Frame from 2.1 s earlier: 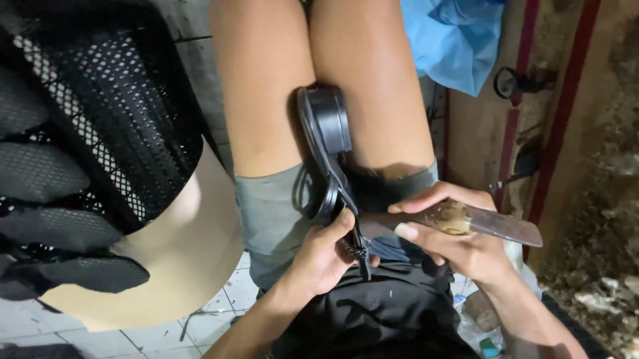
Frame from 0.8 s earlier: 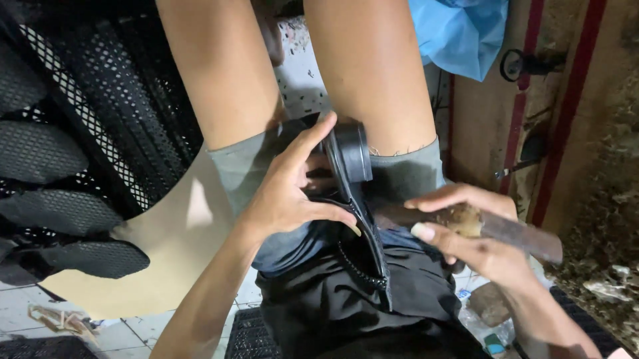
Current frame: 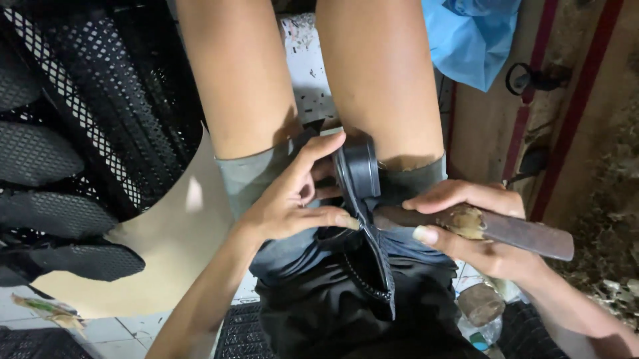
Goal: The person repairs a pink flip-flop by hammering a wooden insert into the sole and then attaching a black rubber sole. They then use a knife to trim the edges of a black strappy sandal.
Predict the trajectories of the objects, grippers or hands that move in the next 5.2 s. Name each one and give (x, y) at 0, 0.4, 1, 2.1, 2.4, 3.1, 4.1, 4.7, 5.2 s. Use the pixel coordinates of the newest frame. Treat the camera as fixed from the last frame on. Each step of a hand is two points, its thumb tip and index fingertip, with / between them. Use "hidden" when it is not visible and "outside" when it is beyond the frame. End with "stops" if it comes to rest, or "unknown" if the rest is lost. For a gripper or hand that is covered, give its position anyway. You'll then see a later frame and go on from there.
black strappy heeled sandal: (361, 219) (363, 217) (364, 215) (361, 183) (360, 188) (383, 293) (347, 313) outside outside
cobbler's hammer with black handle: (467, 225) (454, 227) (470, 214) (508, 172) (511, 112) outside hidden outside outside
left hand: (346, 226)/(343, 137) (350, 217)/(347, 142) (345, 215)/(344, 139) (347, 132)/(351, 113) (344, 129)/(351, 114) (420, 324)/(398, 243) (385, 328)/(350, 270) (348, 345)/(375, 308) (337, 301)/(396, 289)
right hand: (419, 233)/(416, 208) (399, 229)/(403, 211) (414, 221)/(414, 195) (425, 156)/(438, 140) (417, 127)/(418, 109) outside/(462, 338) unknown

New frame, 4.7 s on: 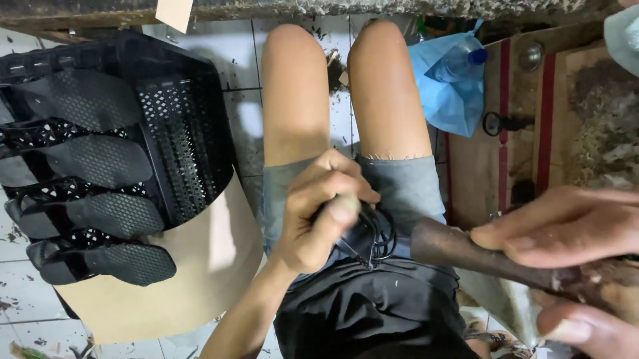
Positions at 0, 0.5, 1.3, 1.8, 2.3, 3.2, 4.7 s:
black strappy heeled sandal: (361, 231) (366, 237) (366, 194) (366, 180) (378, 192) (370, 186) (341, 193)
cobbler's hammer with black handle: (579, 279) (519, 228) (444, 159) (444, 175) (468, 188) (465, 184) (477, 187)
left hand: (357, 211)/(375, 201) (350, 173)/(390, 199) (338, 101)/(367, 133) (340, 94)/(362, 123) (375, 195)/(361, 126) (370, 190)/(360, 124) (362, 185)/(367, 133)
right hand: (519, 303)/(493, 239) (449, 242)/(445, 211) (402, 157)/(406, 149) (403, 169)/(407, 162) (431, 183)/(434, 174) (422, 183)/(426, 171) (422, 212)/(435, 165)

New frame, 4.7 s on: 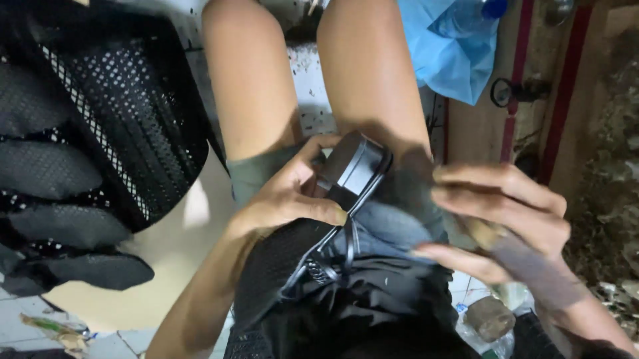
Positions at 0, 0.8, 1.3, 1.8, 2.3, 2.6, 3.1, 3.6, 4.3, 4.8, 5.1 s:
black strappy heeled sandal: (319, 227) (325, 187) (359, 191) (358, 179) (357, 198) (359, 208) (350, 199) (355, 200) (353, 201) (345, 198) (345, 198)
cobbler's hammer with black handle: (484, 235) (431, 267) (459, 220) (466, 177) (460, 233) (456, 241) (446, 228) (457, 222) (446, 222) outside outside
left hand: (344, 222)/(351, 144) (349, 233)/(327, 179) (378, 214)/(355, 180) (374, 206)/(368, 184) (360, 211)/(348, 175) (354, 221)/(339, 163) (353, 212)/(336, 155) (353, 212)/(336, 156) (355, 209)/(338, 156) (331, 191)/(323, 141) (336, 211)/(320, 141)
right hand: (415, 256)/(433, 201) (380, 266)/(406, 220) (430, 219)/(422, 203) (422, 185)/(417, 173) (425, 234)/(418, 218) (424, 241)/(417, 225) (403, 223)/(405, 214) (418, 214)/(412, 200) (400, 222)/(401, 204) outside unknown

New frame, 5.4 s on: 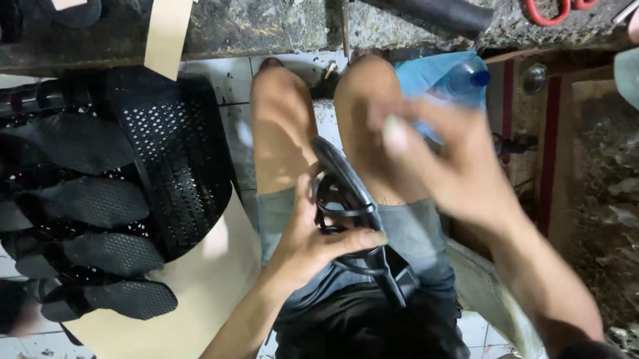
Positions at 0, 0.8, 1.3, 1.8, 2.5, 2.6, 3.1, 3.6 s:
black strappy heeled sandal: (361, 223) (391, 266) (403, 222) (410, 208) (368, 219) (367, 217) (401, 246) (400, 250)
left hand: (373, 245)/(337, 169) (346, 228)/(358, 216) (381, 222)/(364, 210) (377, 221)/(370, 174) (379, 260)/(356, 212) (376, 257)/(357, 222) (398, 268)/(391, 252) (392, 260)/(384, 254)
right hand: (382, 129)/(371, 101) (450, 264)/(406, 234) (424, 227)/(434, 233) (427, 221)/(435, 226) (426, 274)/(391, 269) (425, 262)/(424, 244) (395, 269)/(416, 271) (402, 250)/(415, 267)

